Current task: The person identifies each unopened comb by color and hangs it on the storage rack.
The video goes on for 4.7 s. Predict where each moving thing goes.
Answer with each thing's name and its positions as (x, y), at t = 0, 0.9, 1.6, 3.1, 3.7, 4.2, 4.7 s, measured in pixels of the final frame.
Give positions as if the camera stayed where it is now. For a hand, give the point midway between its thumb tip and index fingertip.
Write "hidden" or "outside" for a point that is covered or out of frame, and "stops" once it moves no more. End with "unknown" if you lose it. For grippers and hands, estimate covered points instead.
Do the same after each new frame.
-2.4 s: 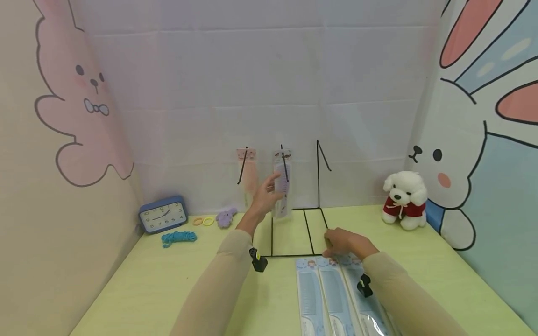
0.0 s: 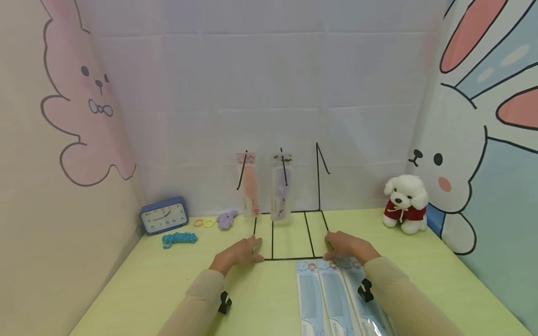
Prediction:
packaged blue comb: hidden hidden (390, 299) (407, 297) (386, 244) (356, 234) (336, 227)
left hand: (261, 249) (268, 253) stops
right hand: (324, 253) (325, 253) (337, 246) (399, 282) (390, 234) (361, 228) (341, 221)

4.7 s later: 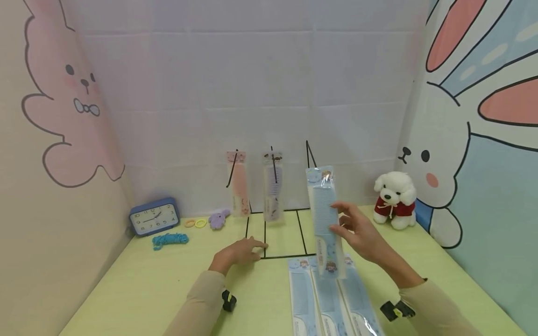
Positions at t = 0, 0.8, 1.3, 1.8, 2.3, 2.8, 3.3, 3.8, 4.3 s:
packaged blue comb: (326, 223) (313, 203) (311, 190) (310, 186) (309, 184) (309, 180) (304, 178) stops
right hand: (330, 217) (316, 196) (314, 181) (315, 177) (313, 184) (316, 186) (319, 207) (338, 254) (353, 283)

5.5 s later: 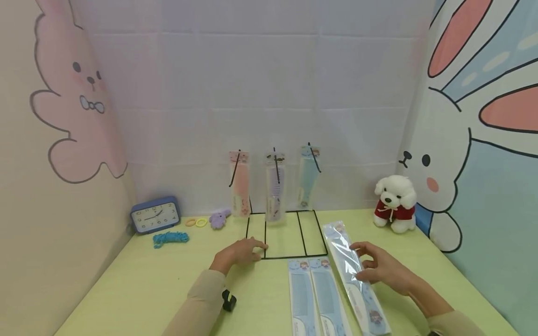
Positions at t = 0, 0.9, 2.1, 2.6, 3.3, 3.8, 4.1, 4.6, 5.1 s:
packaged blue comb: (355, 277) (328, 231) (314, 204) (312, 191) (312, 188) (311, 182) stops
right hand: (352, 261) (333, 225) (319, 197) (316, 187) (314, 184) (314, 187) (314, 190) (314, 203) (320, 239)

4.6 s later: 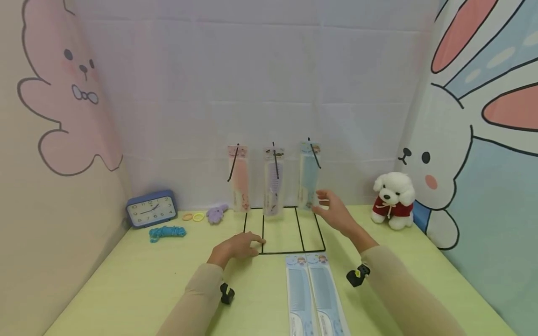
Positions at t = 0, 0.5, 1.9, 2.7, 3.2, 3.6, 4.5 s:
packaged blue comb: (327, 298) (327, 298) (326, 297) (334, 295) (341, 296) (352, 288) (330, 224)
right hand: (313, 199) (318, 236) (325, 289) (334, 277) (332, 280) (345, 268) (336, 216)

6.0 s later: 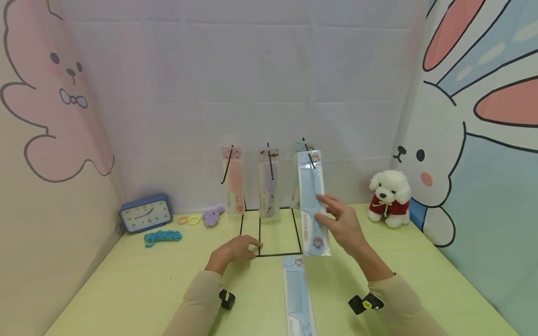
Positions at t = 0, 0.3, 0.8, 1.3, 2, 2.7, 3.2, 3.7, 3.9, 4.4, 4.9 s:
packaged blue comb: (314, 203) (310, 198) (307, 186) (305, 182) (303, 178) stops
right hand: (315, 205) (312, 199) (308, 186) (307, 191) (307, 191) (312, 205) (309, 225) (301, 254) (300, 265) (293, 281) (293, 288)

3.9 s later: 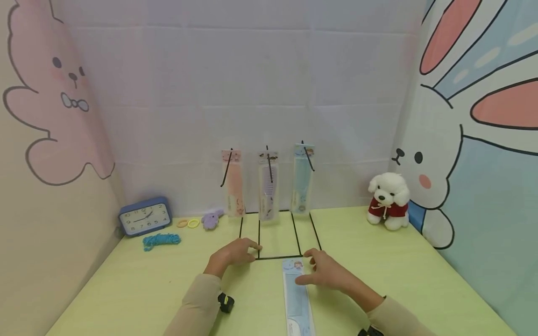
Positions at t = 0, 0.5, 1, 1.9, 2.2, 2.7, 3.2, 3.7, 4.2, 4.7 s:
packaged blue comb: (298, 303) (298, 304) (302, 303) (308, 310) (303, 301) (296, 255) (312, 228) (310, 225) (316, 221) (313, 205)
right hand: (299, 268) (293, 284) (293, 290) (303, 308) (297, 294) (297, 247) (316, 219) (315, 216) (319, 208) (319, 198)

